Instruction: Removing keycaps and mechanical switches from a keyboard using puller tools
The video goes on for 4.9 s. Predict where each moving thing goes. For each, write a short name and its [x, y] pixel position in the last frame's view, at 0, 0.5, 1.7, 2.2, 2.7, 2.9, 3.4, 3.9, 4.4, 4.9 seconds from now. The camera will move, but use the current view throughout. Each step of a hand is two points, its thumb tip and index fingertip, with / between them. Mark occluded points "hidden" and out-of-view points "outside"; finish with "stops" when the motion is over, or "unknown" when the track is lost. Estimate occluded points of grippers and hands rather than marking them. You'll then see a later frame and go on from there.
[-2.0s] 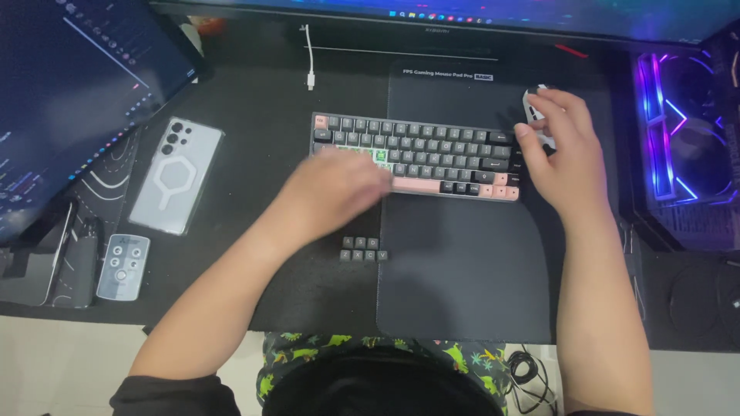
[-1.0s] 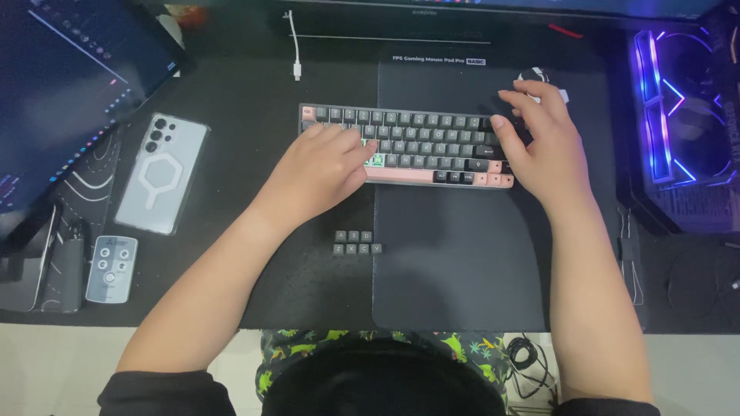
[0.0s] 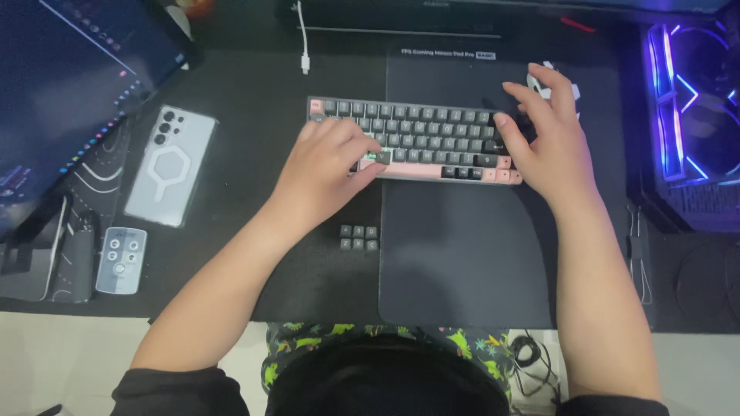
dark gray D keycap: [371, 232] [371, 232] [370, 226] [368, 183] [367, 141] stops
dark gray C keycap: [371, 245] [371, 245] [371, 245] [371, 245] [371, 245] [371, 245] [371, 239] [373, 157] stops
left hand: [379, 177]/[377, 165] [379, 173]/[379, 155] [371, 237]/[372, 233] [374, 191]/[377, 186] [362, 151]/[364, 146] [365, 155]/[362, 156] [378, 240]/[375, 225] [373, 173]/[374, 162] [369, 162]/[364, 148] [369, 165]/[367, 153]
right hand: [500, 124]/[501, 95] [500, 124]/[507, 94] [498, 129]/[500, 99] [498, 130]/[497, 102] [494, 129]/[498, 103] [493, 128]/[497, 104] stops

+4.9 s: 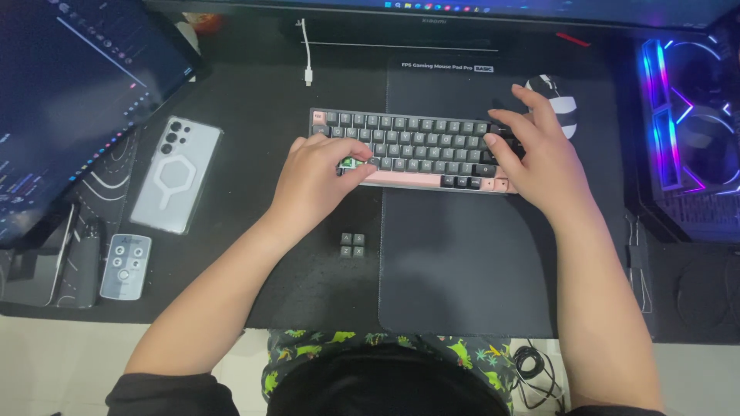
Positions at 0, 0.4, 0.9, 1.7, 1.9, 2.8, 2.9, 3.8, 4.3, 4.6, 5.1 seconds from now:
dark gray S keycap: [358, 238] [358, 238] [358, 238] [357, 230] [357, 228] [353, 147] stops
dark gray X keycap: [358, 251] [358, 251] [358, 251] [358, 251] [358, 251] [358, 251] [358, 251] [357, 246] [364, 228] [363, 204] [360, 163]
left hand: [369, 171]/[367, 159] [368, 175]/[366, 172] [369, 186]/[370, 172] [363, 232]/[365, 220] [361, 238]/[359, 233] [350, 156]/[353, 154] [350, 157]/[352, 156] [359, 260]/[361, 238] [369, 241]/[365, 231] [369, 177]/[373, 165] [356, 170]/[363, 152]

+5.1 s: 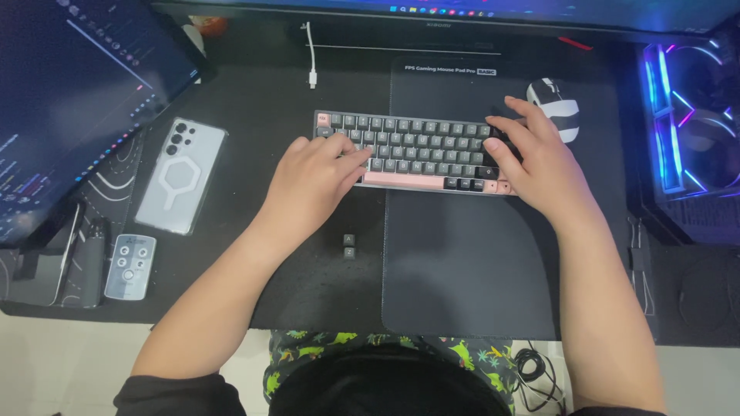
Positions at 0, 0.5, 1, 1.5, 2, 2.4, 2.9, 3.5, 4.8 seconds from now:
dark gray A keycap: [349, 239] [349, 239] [349, 239] [349, 239] [349, 239] [349, 239] [347, 226] [345, 228] [345, 147]
left hand: [360, 171]/[367, 153] [356, 170]/[364, 145] [357, 174]/[361, 152] [355, 175]/[363, 170] [356, 175]/[355, 177] [348, 187]/[351, 180] [348, 237]/[351, 229] [346, 222]/[348, 218] [339, 162]/[343, 158]
right hand: [490, 141]/[491, 123] [487, 147]/[490, 124] [486, 148]/[491, 123] [485, 149]/[491, 122] [485, 149]/[490, 121] [485, 148]/[490, 116] [482, 148]/[488, 117] [482, 147]/[489, 114] [481, 154]/[492, 108]

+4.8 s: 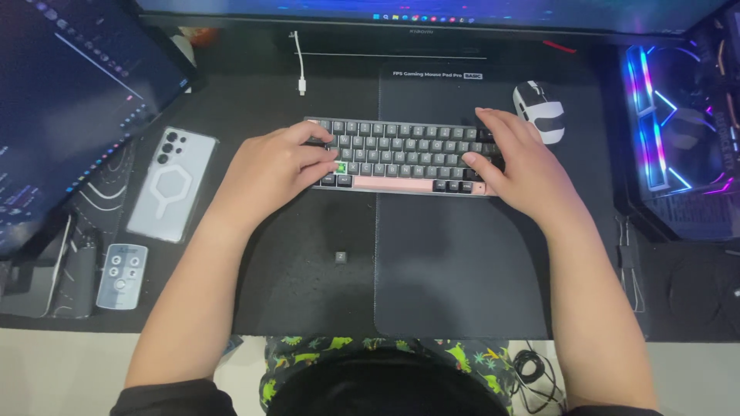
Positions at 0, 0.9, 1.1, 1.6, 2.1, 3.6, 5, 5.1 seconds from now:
dark gray Z keycap: [341, 257] [339, 185] [338, 168] stops
black-handled wire keycap puller: [629, 258] [629, 258] [629, 258] [629, 258] [629, 258] [561, 245] [291, 82] [299, 80]
left hand: [327, 167]/[331, 164] [339, 244]/[342, 233] [337, 184]/[338, 175] [335, 181]/[333, 178] [336, 186]/[332, 182] [299, 140]/[306, 118] [294, 136]/[290, 140] [297, 136]/[298, 130]
right hand: [467, 157]/[478, 113] [468, 156]/[474, 118] [468, 155]/[473, 118] [468, 158]/[474, 119] [467, 157]/[474, 117] [562, 259]/[562, 256] [301, 107]/[312, 112] [302, 101]/[314, 109]

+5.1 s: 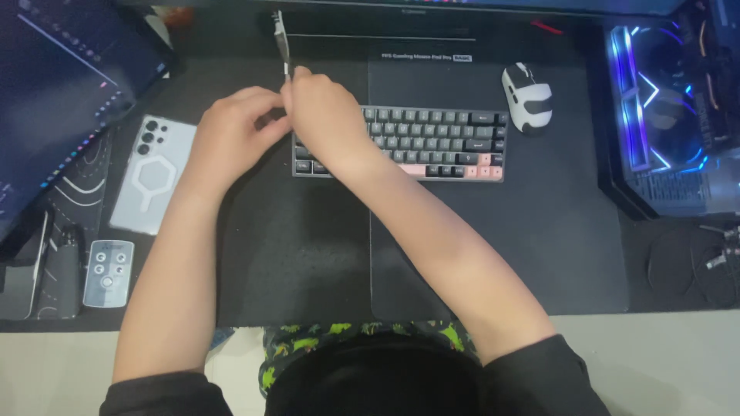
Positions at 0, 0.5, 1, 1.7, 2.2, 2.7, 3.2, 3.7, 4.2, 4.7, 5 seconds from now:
black-handled wire keycap puller: [287, 67] [345, 74] [368, 105] [307, 87] [372, 107] [416, 158] [425, 162] [428, 164] [427, 170] [428, 165] [414, 142]
pink Esc keycap: hidden [292, 150] [320, 206] [323, 205] [323, 205] hidden hidden hidden [334, 204] stops
dark gray 1 keycap: [316, 115] [316, 115] [316, 115] hidden hidden [378, 173] [341, 208] stops
left hand: [289, 126]/[289, 120] [296, 143]/[288, 141] [313, 213]/[315, 206] [300, 136]/[294, 125] [334, 145]/[333, 122] [370, 184]/[376, 164] [338, 218]/[336, 206] stops
right hand: [291, 90]/[303, 97] [315, 78]/[321, 97] [328, 107]/[328, 110] [302, 89]/[310, 101] [336, 103]/[343, 141] [385, 159]/[384, 154] [394, 153]/[393, 155] [401, 141]/[393, 158] [397, 146]/[387, 159] [413, 140]/[397, 127] [379, 133]/[374, 136]

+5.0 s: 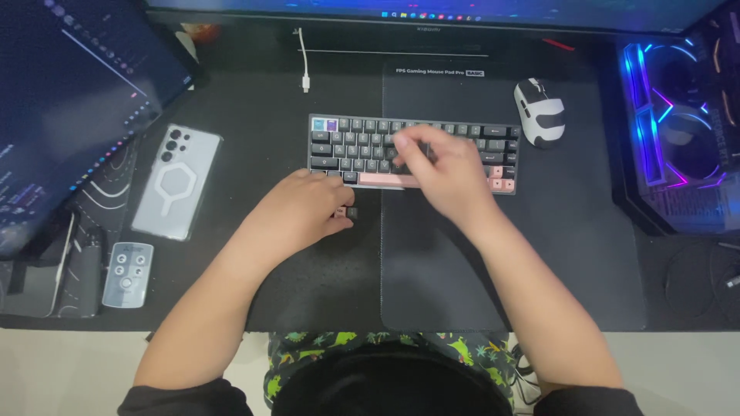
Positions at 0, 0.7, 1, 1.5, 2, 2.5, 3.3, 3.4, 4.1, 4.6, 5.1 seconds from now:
black-handled wire keycap puller: [425, 150] [345, 86] [380, 103] [436, 173] [448, 160] [432, 172] [394, 110] [380, 108] [385, 90] [433, 178] [449, 174]
dark gray 2 keycap: [345, 125] [366, 154] [376, 168] [391, 188] [380, 202] [362, 213] [361, 214] [361, 214] [361, 214] hidden hidden
dark gray 3 keycap: [357, 125] [357, 125] [357, 125] [357, 125] [357, 125] [357, 125] [357, 125] [357, 125] [353, 122] [385, 183] [380, 209]
left hand: [344, 222]/[345, 207] [319, 130]/[322, 114] [348, 149]/[345, 124] [388, 199]/[389, 180] [375, 205]/[376, 187] [360, 224]/[358, 209] [336, 222]/[333, 209] [336, 221]/[334, 208] [349, 158]/[347, 137] [381, 196]/[384, 174] [376, 215]/[379, 199]
right hand: [392, 141]/[387, 144] [335, 93]/[344, 105] [352, 105]/[360, 151] [402, 171]/[401, 164] [410, 152]/[406, 153] [401, 164]/[395, 166] [370, 101]/[368, 118] [362, 101]/[363, 116] [361, 89]/[362, 118] [399, 162]/[395, 183] [414, 159]/[404, 166]

